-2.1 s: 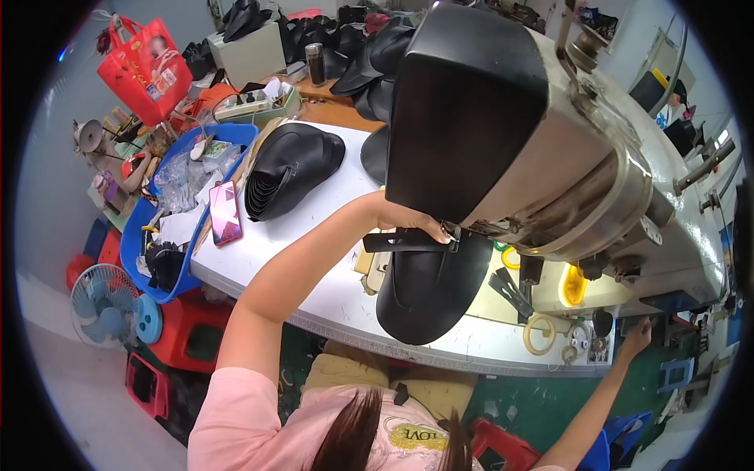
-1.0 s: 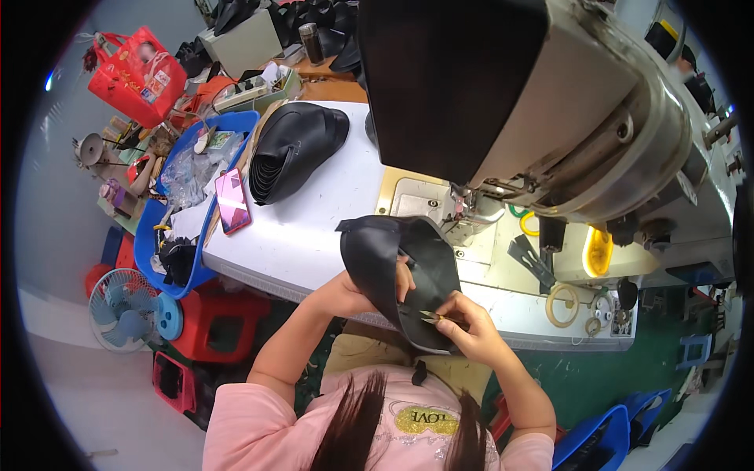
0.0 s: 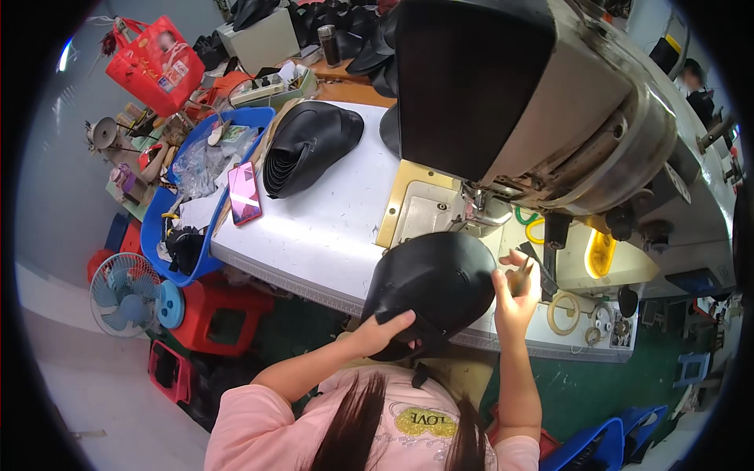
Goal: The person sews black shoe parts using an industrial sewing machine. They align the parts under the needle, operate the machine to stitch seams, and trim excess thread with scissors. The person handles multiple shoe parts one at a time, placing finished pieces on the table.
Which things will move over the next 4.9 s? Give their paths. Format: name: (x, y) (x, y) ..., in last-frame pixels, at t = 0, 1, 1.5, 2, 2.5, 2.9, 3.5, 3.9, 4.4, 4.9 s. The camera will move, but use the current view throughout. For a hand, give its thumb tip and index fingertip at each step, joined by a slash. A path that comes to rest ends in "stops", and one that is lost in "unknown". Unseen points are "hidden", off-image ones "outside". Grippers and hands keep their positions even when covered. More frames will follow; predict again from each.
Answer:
black leather shoe upper: (430, 286) (417, 251) (438, 263) (445, 266) (443, 277) (445, 277) (447, 244) (468, 251) (472, 254) (474, 253)
thread snips: (521, 273) (464, 308) (500, 292) (508, 290) (497, 292) (497, 286) (502, 239) (517, 261) (524, 250) (527, 247)
left hand: (412, 320)/(420, 318) (389, 278)/(408, 273) (416, 296)/(427, 286) (431, 317)/(440, 316) (423, 324)/(440, 314) (419, 322)/(434, 310) (425, 269)/(443, 260) (437, 228)/(459, 223) (445, 220)/(466, 215) (455, 218)/(463, 213)
right hand: (499, 269)/(506, 264) (442, 303)/(452, 292) (457, 310)/(464, 277) (464, 308)/(472, 274) (454, 309)/(458, 282) (455, 305)/(461, 273) (461, 258)/(466, 232) (490, 258)/(498, 263) (500, 253)/(507, 243) (501, 240)/(516, 258)

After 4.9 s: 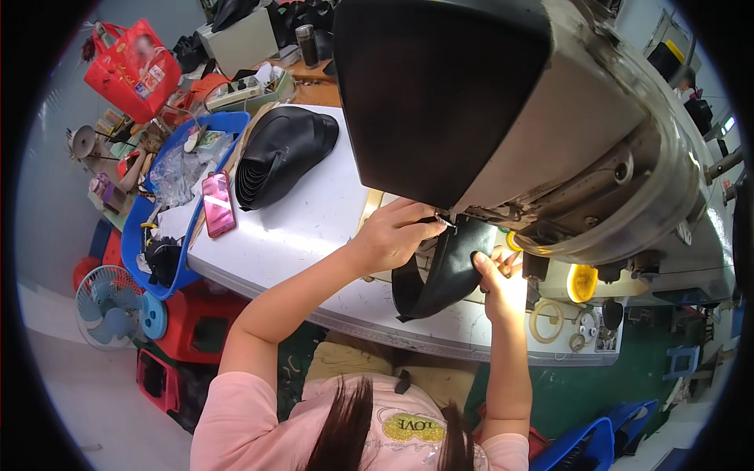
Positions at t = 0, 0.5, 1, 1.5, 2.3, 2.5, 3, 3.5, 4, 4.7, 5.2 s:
black leather shoe upper: (450, 268) (451, 260) (453, 263) (454, 264) (451, 267) (452, 267) (452, 266) (451, 262) (347, 294) (346, 273) (344, 193)
thread snips: (507, 260) (563, 304) hidden hidden hidden hidden hidden hidden (430, 292) (427, 280) (402, 237)
left hand: (430, 232)/(439, 228) (423, 216)/(431, 216) (426, 215)/(433, 215) (425, 217)/(435, 216) (431, 232)/(441, 228) (434, 233)/(442, 228) (424, 228)/(438, 226) (424, 222)/(437, 221) (361, 274)/(364, 261) (349, 252)/(358, 250) (244, 158)/(248, 160)
right hand: (479, 254)/(495, 272) (564, 291)/(561, 289) (712, 297)/(713, 293) (707, 307)/(709, 302) (626, 326)/(625, 317) (690, 318)/(692, 310) (659, 304)/(658, 300) (650, 335)/(644, 328) (428, 299)/(441, 289) (402, 287)/(410, 285) (381, 244)/(382, 237)

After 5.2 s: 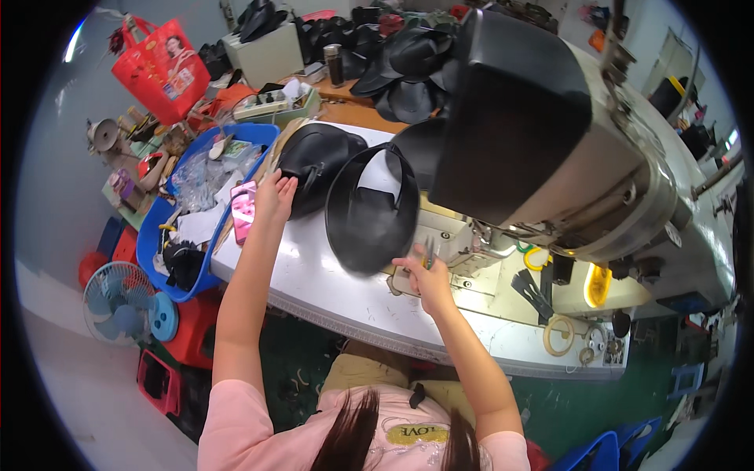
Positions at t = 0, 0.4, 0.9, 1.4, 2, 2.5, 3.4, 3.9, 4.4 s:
black leather shoe upper: (316, 159) (310, 169) (342, 243) (386, 281) (389, 295) (406, 290) (426, 292) (435, 293) (436, 277)
thread snips: (429, 254) (506, 306) (541, 318) (518, 313) (525, 324) (546, 342) (472, 330) (496, 289) (496, 283)
black leather strap: hidden hidden hidden hidden hidden (495, 352) (432, 347) (414, 331) (400, 314)
bunch of black leather straps: (534, 292) (534, 292) (544, 292) (518, 293) (519, 296) (536, 300) stops
left hand: (276, 170)/(278, 172) (277, 165)/(276, 167) (274, 244)/(297, 227) (329, 263)/(354, 255) (354, 283)/(369, 289) (406, 299)/(412, 306) (444, 326)/(443, 325) (442, 312)/(442, 307) (440, 290)/(438, 282)
right hand: (410, 260)/(410, 254) (497, 303)/(496, 299) (541, 316)/(549, 309) (520, 317)/(528, 306) (525, 320)/(530, 316) (527, 345)/(525, 340) (455, 325)/(456, 329) (460, 319)/(464, 285) (455, 297)/(461, 272)

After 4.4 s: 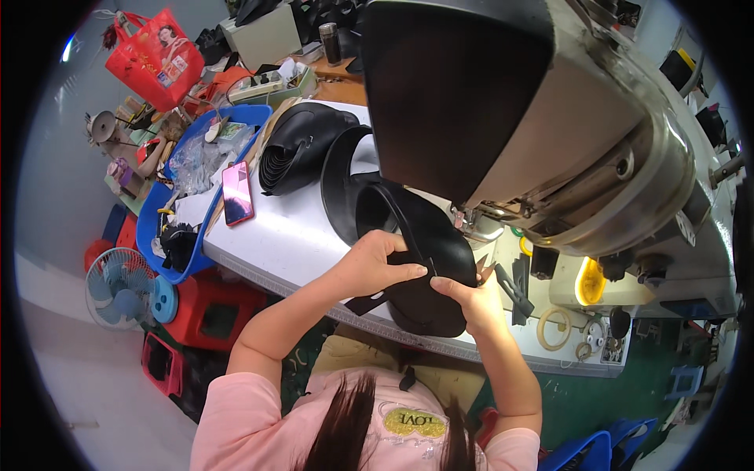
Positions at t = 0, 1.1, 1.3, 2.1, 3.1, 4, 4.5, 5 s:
black leather shoe upper: (421, 259) (432, 272) (434, 270) (438, 260) (445, 260) (442, 268) (448, 261) (415, 265)
thread snips: (484, 268) (510, 269) (511, 269) hidden (623, 332) (690, 340) (713, 341) (513, 298)
black leather strap: (379, 297) (415, 226) (415, 225) (404, 212) (415, 212) (417, 226) (417, 217) (405, 310)
left hand: (420, 274)/(420, 265) (457, 223)/(463, 200) (454, 222)/(461, 201) (468, 206)/(474, 192) (469, 201)/(475, 188) (459, 221)/(471, 209) (463, 193)/(471, 182) (412, 296)/(426, 266)
right hand: (438, 282)/(447, 255) (465, 268)/(487, 252) (468, 265)/(486, 254) unknown

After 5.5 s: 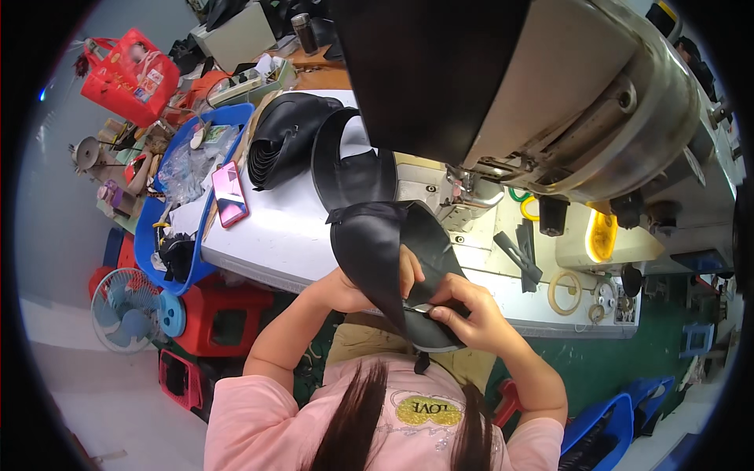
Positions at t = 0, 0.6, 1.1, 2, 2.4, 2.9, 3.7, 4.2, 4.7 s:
black leather shoe upper: (395, 268) (424, 263) (392, 242) (424, 253) (440, 255) (436, 262) (430, 251) (435, 250) (461, 241)
thread snips: (424, 310) (521, 246) (469, 299) (489, 278) (500, 276) (489, 270) (488, 244) (497, 273) (515, 228)
black leather strap: (417, 297) (422, 305) (393, 282) (408, 288) (421, 289) (427, 285) (423, 259) (424, 242) (448, 191)
left hand: (399, 306)/(397, 296) (402, 294)/(410, 285) (357, 268)/(385, 254) (371, 265)/(409, 262) (410, 337)/(422, 332) (416, 310)/(428, 302) (414, 285)/(425, 277) (419, 255)/(429, 250) (443, 205)/(454, 198)
right hand: (438, 315)/(439, 302) (488, 252)/(498, 243) (442, 290)/(441, 287) (442, 300)/(447, 257) (452, 294)/(459, 254) (446, 293)/(447, 263) (442, 273)/(443, 237) (465, 274)/(480, 286) (494, 227)/(493, 228)

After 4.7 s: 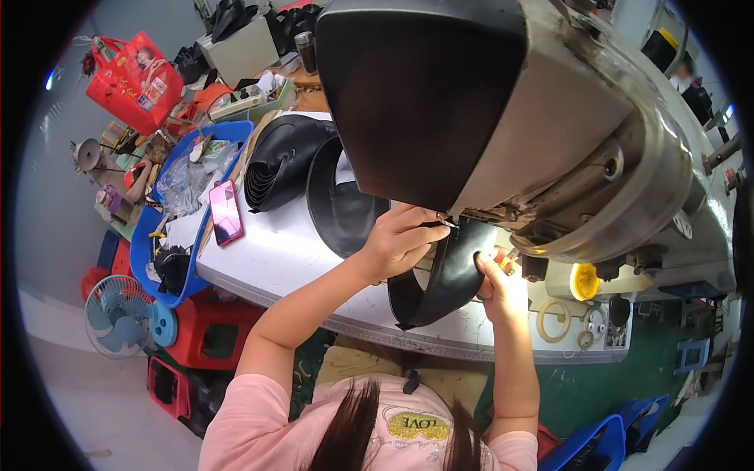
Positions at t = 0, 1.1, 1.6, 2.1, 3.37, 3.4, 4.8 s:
black leather shoe upper: (450, 273) (456, 263) (458, 265) (459, 262) (454, 266) (455, 266) (365, 289)
thread snips: (504, 260) hidden hidden hidden (720, 312) (720, 317) (432, 291)
left hand: (433, 238)/(444, 232) (432, 216)/(437, 216) (432, 220)/(440, 219) (436, 218)/(442, 218) (430, 228)/(441, 226) (431, 227)/(442, 224) (360, 254)/(369, 253)
right hand: (483, 259)/(483, 259) (670, 310)/(671, 306) (729, 288)/(731, 291) (633, 319)/(632, 307) (722, 299)/(728, 301) (722, 303)/(727, 305) (414, 294)/(430, 303)

